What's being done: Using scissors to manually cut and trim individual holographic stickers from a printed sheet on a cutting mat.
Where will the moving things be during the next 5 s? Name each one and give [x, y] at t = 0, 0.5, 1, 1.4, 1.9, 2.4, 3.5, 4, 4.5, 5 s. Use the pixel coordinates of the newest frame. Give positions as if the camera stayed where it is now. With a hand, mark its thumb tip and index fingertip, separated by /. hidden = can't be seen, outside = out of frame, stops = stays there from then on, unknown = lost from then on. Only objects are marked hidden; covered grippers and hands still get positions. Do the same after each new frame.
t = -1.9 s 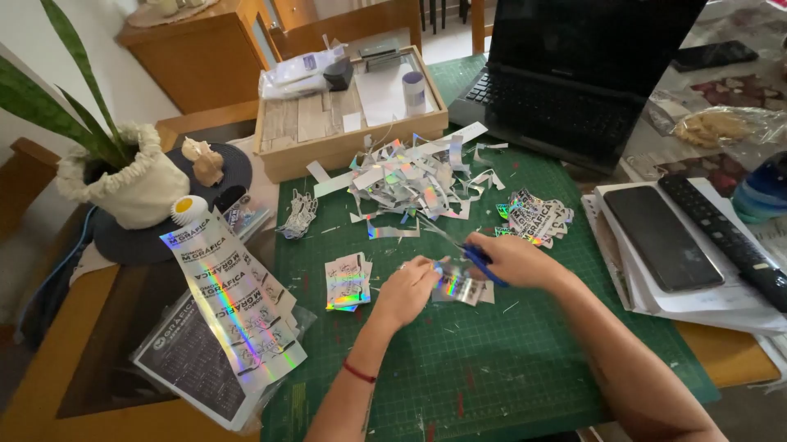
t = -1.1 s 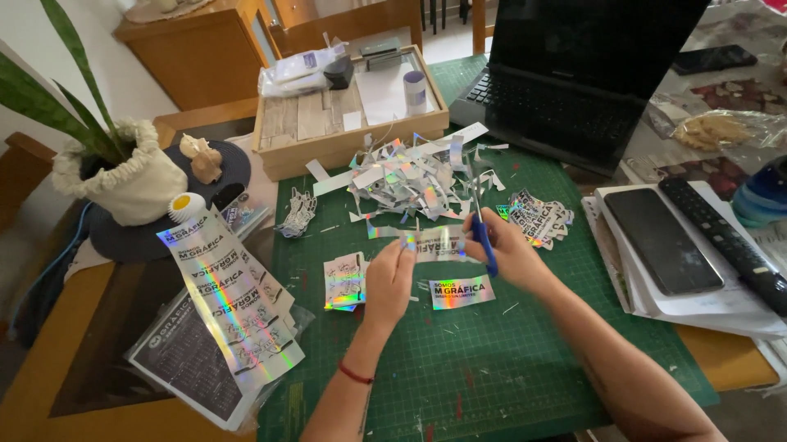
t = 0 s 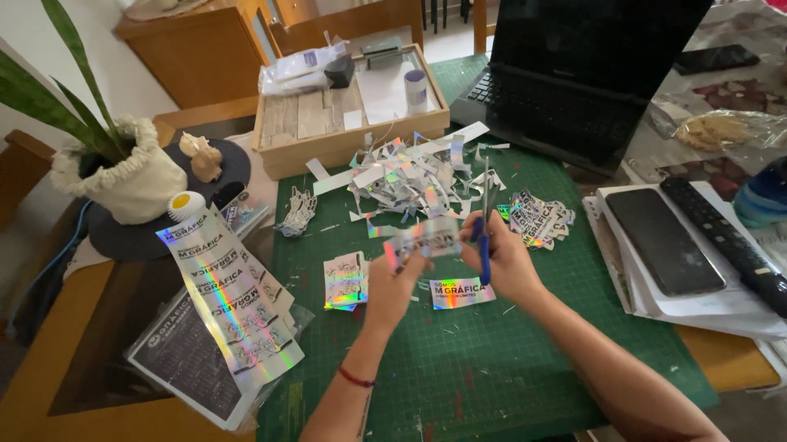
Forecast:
blue-handled scissors: [484, 228] [443, 258] stops
holographic SOMOS M GRÁFICA sticker: [424, 242] [391, 231] [398, 234] [397, 236] [395, 236] [400, 238] [401, 237] [398, 238] [398, 237] [388, 228]
left hand: [427, 253]/[432, 267] [397, 245]/[402, 260] [405, 246]/[413, 261] [405, 246]/[416, 257] [403, 248]/[414, 254] [408, 246]/[419, 258] [408, 248]/[419, 254] [408, 246]/[415, 262] [405, 246]/[413, 261] [396, 243]/[403, 266]
right hand: [457, 247]/[465, 226] [428, 294]/[437, 278] [430, 293]/[436, 286] [428, 290]/[433, 290] [429, 287]/[435, 289] [432, 291]/[433, 288] [433, 287]/[440, 295] [433, 285]/[444, 293] stops

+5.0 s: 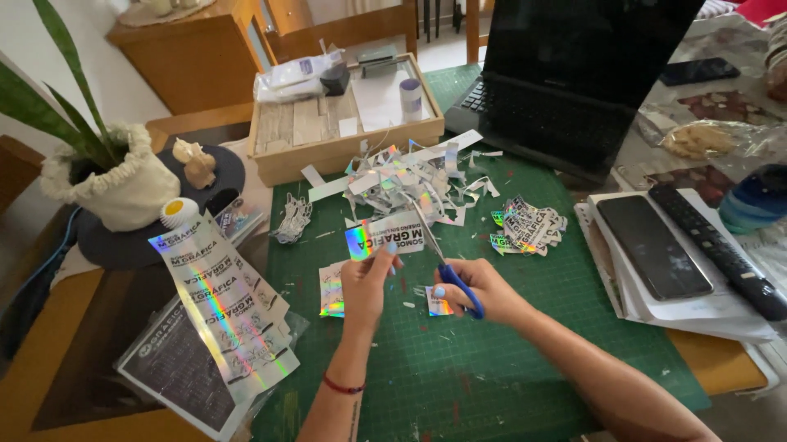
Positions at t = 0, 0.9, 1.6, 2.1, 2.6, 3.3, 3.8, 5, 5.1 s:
blue-handled scissors: [441, 260] [428, 334] [411, 379] [406, 390] [460, 261] [435, 263] stops
holographic SOMOS M GRÁFICA sticker: [385, 236] [380, 279] [344, 345] [338, 366] [404, 220] [389, 236] [396, 240] [389, 232] [389, 230]
left hand: [393, 250]/[399, 273] [448, 398]/[519, 397] unknown
right hand: [430, 290]/[442, 297] [461, 347]/[425, 369] [433, 416]/[409, 428] [424, 429]/outside [456, 301]/[446, 317] [420, 288]/[428, 292] [427, 287]/[432, 291] [428, 288]/[440, 295] [428, 289]/[441, 295]

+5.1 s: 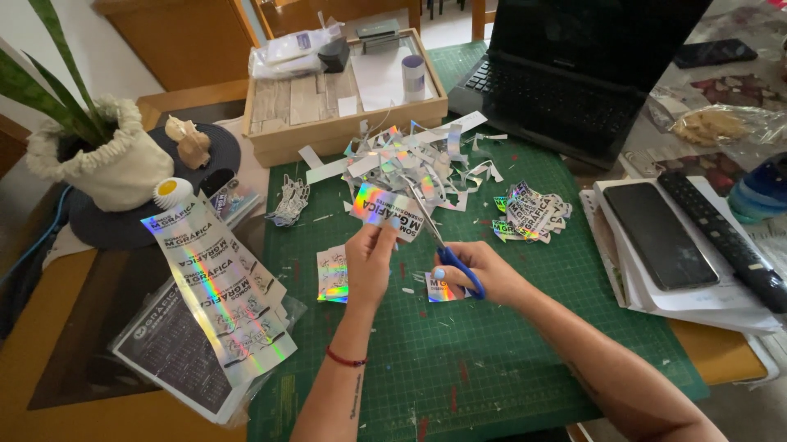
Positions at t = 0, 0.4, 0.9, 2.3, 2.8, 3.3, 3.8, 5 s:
blue-handled scissors: [441, 246] [443, 243] [443, 244] [437, 246] [437, 249] [432, 253] [434, 253] [430, 259]
holographic SOMOS M GRÁFICA sticker: [390, 212] [402, 217] [402, 216] [401, 201] [405, 202] [412, 200] [415, 200] [425, 207]
right hand: [429, 273]/[442, 279] [428, 272]/[433, 277] [429, 270]/[435, 276] [421, 279]/[428, 277] [423, 278]/[430, 280] [420, 283]/[426, 286] [422, 284]/[427, 287] [422, 291]/[429, 292]

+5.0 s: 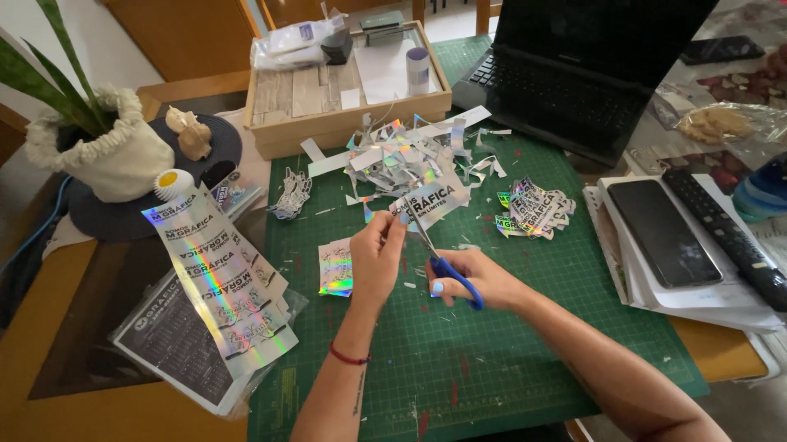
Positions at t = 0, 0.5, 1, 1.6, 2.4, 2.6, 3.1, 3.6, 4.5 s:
blue-handled scissors: [434, 254] [435, 252] [443, 244] [448, 242] [444, 243] [443, 242] [446, 242] [451, 240] [453, 237]
left hand: [400, 219]/[403, 241] [401, 220]/[403, 241] [420, 225]/[423, 245] [422, 229]/[427, 244] [426, 229]/[432, 246] [428, 231]/[433, 248] [438, 233]/[442, 251] [451, 233]/[455, 254] [449, 232]/[452, 255]
right hand: [425, 286]/[432, 287] [424, 284]/[433, 286] [436, 277]/[431, 281] [448, 273]/[438, 278] [428, 270]/[433, 275] [428, 270]/[432, 274] [428, 267]/[435, 273] [429, 263]/[439, 270] [432, 259]/[444, 273]

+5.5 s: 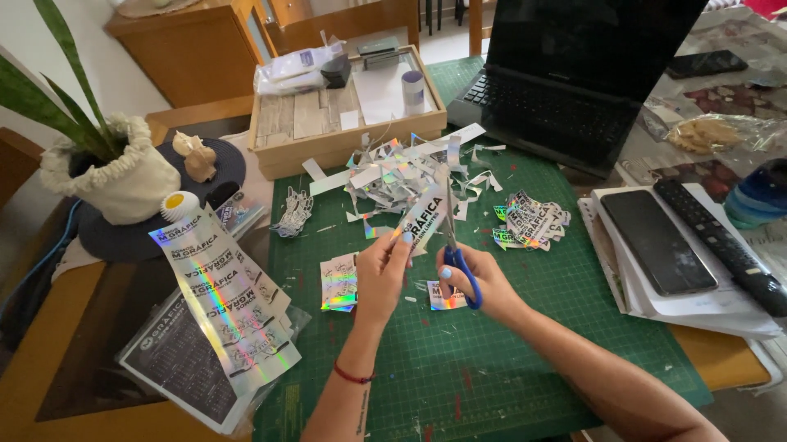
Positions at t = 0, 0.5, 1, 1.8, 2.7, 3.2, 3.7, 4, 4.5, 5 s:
blue-handled scissors: [451, 246] [450, 246] [447, 249] [451, 248] [461, 243] [449, 258] [445, 265] stops
holographic SOMOS M GRÁFICA sticker: [423, 219] [418, 220] [407, 221] [415, 224] [440, 235] [427, 255] [424, 266] [429, 265] [426, 265] [420, 266]
left hand: [407, 241]/[411, 263] [401, 238]/[401, 263] [386, 234]/[386, 256] [401, 241]/[401, 261] [440, 261]/[436, 280] [418, 240]/[416, 265] [417, 236]/[419, 257] [418, 237]/[422, 255] [416, 237]/[422, 255] [412, 238]/[414, 254]
right hand: [433, 270]/[432, 273] [435, 274]/[434, 277] [433, 277]/[441, 282] [436, 273]/[439, 277] [443, 268]/[440, 272] [440, 293]/[443, 294] [433, 298]/[436, 297] stops

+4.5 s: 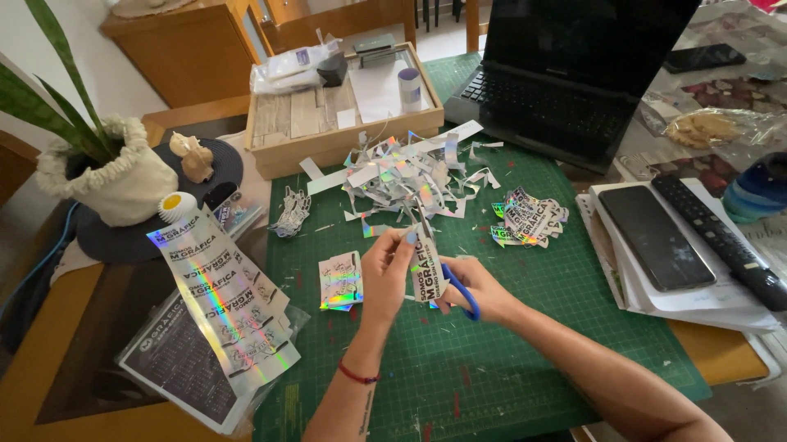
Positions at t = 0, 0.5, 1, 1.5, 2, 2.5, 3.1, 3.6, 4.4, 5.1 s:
blue-handled scissors: [443, 263] [438, 264] [443, 270] [440, 267] [440, 264] [438, 260] [446, 247] [448, 244] [442, 254] [443, 252]
holographic SOMOS M GRÁFICA sticker: [424, 263] [418, 264] [426, 264] [424, 263] [424, 267] [407, 264] [404, 232] [406, 220] [390, 221] [394, 222]
left hand: [413, 235]/[420, 253] [409, 236]/[411, 252] [414, 237]/[419, 252] [413, 238]/[419, 251] [416, 238]/[419, 255] [407, 236]/[408, 250] [393, 232]/[400, 236] [421, 239]/[412, 224] [392, 237]/[400, 243] [398, 240]/[405, 247]
right hand: [428, 293]/[433, 295] [429, 299]/[434, 297] [425, 297]/[428, 295] [424, 294]/[428, 295] [425, 292]/[431, 294] [426, 286]/[439, 294] [432, 272]/[445, 282] [430, 266]/[442, 279] [426, 279]/[432, 283] [426, 276]/[430, 280]

